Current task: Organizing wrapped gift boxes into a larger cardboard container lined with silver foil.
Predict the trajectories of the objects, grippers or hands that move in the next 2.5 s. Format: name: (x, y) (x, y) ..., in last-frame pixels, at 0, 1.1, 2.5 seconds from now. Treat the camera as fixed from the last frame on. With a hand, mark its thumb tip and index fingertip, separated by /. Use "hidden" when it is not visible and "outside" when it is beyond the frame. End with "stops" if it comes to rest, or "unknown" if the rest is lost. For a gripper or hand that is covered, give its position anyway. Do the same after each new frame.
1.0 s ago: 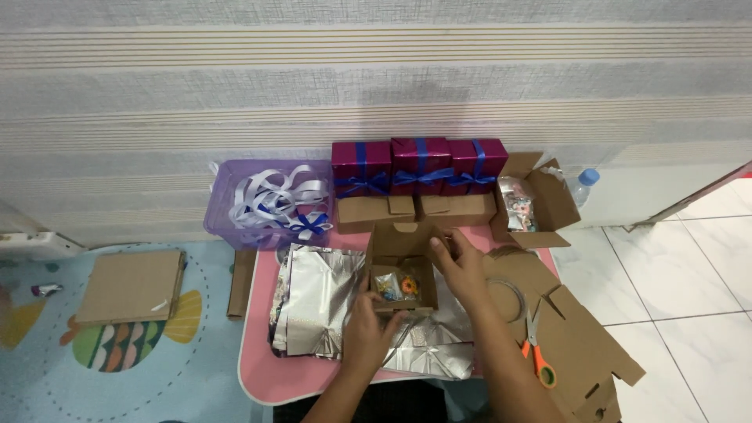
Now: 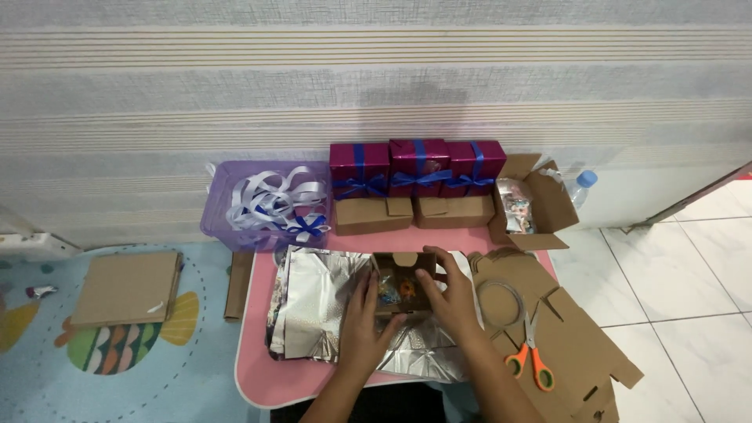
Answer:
left hand: (406, 315)/(373, 272) (409, 320)/(367, 274) (403, 319)/(390, 283)
right hand: (418, 275)/(426, 248) (404, 311)/(400, 284) (409, 325)/(411, 291)

